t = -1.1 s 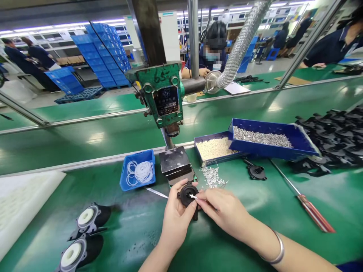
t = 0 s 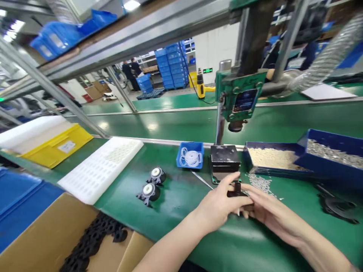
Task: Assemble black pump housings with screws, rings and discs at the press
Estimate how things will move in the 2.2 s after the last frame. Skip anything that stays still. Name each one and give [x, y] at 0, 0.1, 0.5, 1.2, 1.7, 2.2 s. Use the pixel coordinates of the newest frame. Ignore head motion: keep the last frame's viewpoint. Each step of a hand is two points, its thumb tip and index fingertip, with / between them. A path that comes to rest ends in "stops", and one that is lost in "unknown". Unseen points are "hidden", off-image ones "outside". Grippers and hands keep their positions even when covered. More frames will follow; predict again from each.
black pump cover with spout: [238, 194] [233, 201] [238, 201] [253, 190] [242, 194] [235, 205]
black pump housing with white rotor: [149, 193] [149, 193] [150, 193] [236, 218] stops
small white shaft pin: [239, 212] [236, 217] [235, 214] [248, 200] hidden hidden
left hand: [236, 205]/[255, 199] [230, 211]/[247, 195] [154, 195]/[144, 180] [246, 248]/[245, 197] [249, 231]/[227, 183] [248, 233]/[230, 184]
right hand: [248, 195]/[235, 184] [245, 198]/[230, 190] [248, 199]/[236, 193] [257, 183]/[256, 186] [242, 192]/[246, 193] [235, 208]/[239, 204]

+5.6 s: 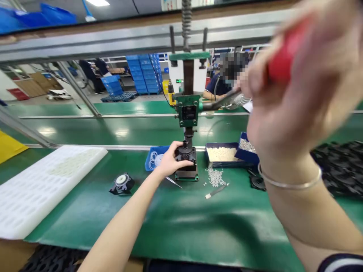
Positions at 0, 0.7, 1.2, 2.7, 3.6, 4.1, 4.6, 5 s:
black pump cover with spout: [185, 151] [194, 208] [205, 210] stops
black pump housing with white rotor: [185, 159] [193, 216] [205, 218] stops
press lever with red knob: [250, 85] [216, 85] stops
small silver screw: hidden hidden hidden hidden hidden hidden [235, 199] [228, 192]
left hand: [193, 166]/[184, 148] [195, 218]/[197, 202] [203, 220]/[205, 202] [193, 205]/[196, 208] [192, 214]/[198, 203] [192, 214]/[197, 200] [205, 223]/[204, 192] [205, 226]/[201, 193]

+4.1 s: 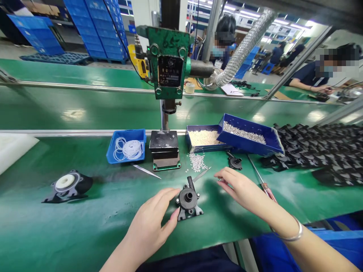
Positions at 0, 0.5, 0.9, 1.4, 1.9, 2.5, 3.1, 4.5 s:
small silver screw: hidden [215, 181] [210, 175] [207, 175] [185, 185] [186, 187] [184, 187] hidden
left hand: [175, 209]/[180, 192] [189, 213]/[187, 181] [189, 216]/[184, 183] [190, 217]/[183, 182] [191, 217]/[181, 180] [189, 216]/[181, 180] [185, 212]/[181, 181] [190, 216]/[183, 181]
right hand: [220, 182]/[215, 180] [220, 181]/[220, 184] [214, 181]/[212, 177] [210, 178]/[211, 181] [192, 185]/[187, 186] [231, 132]/[224, 128] [236, 128]/[237, 133] [200, 212]/[195, 212]

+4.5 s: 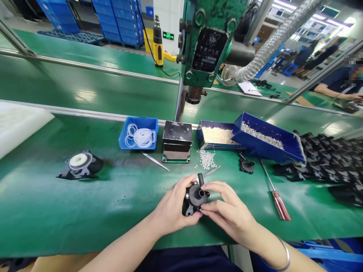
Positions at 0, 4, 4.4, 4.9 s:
left hand: [197, 212]/[194, 176] [212, 136]/[209, 138] [225, 136]/[219, 138] [211, 174]/[208, 172]
right hand: [208, 210]/[204, 209] [286, 135]/[285, 132] [351, 121]/[342, 120] [235, 162]/[228, 163]

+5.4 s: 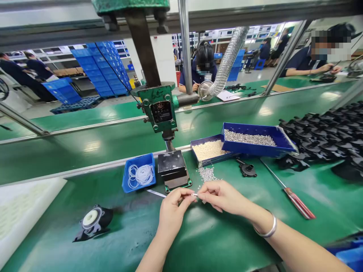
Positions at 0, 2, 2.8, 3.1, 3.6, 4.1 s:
black pump cover with spout: hidden [182, 199] [186, 195] [187, 195] [189, 192] [196, 196]
small white shaft pin: [195, 195] [208, 172] [191, 195] [191, 194] [193, 197] [200, 209]
left hand: [193, 196]/[194, 196] [193, 192]/[187, 180] [175, 187]/[188, 180] [175, 187]/[188, 181] [185, 196]/[190, 182] [197, 204]/[202, 192]
right hand: [198, 195]/[200, 202] [213, 181]/[210, 182] [198, 200]/[195, 201] [198, 199]/[196, 200] [201, 203]/[198, 206] [205, 192]/[195, 186]

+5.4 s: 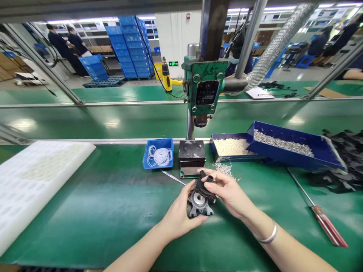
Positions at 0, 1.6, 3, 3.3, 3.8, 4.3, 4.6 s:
black pump housing with white rotor: [199, 202] [197, 211] [194, 147] [197, 149] [212, 220] [219, 221] [219, 221]
black pump cover with spout: [206, 187] [200, 194] [197, 140] [195, 140] [209, 208] [215, 210] [215, 211]
press lever with red knob: [251, 38] [251, 38] hidden [281, 88] outside stops
left hand: [206, 218]/[197, 182] [205, 219]/[201, 194] [202, 155]/[193, 137] [202, 155]/[192, 138] [212, 227]/[208, 205] [213, 223]/[216, 203] [212, 224]/[216, 204]
right hand: [206, 185]/[204, 184] [197, 200]/[206, 198] unknown

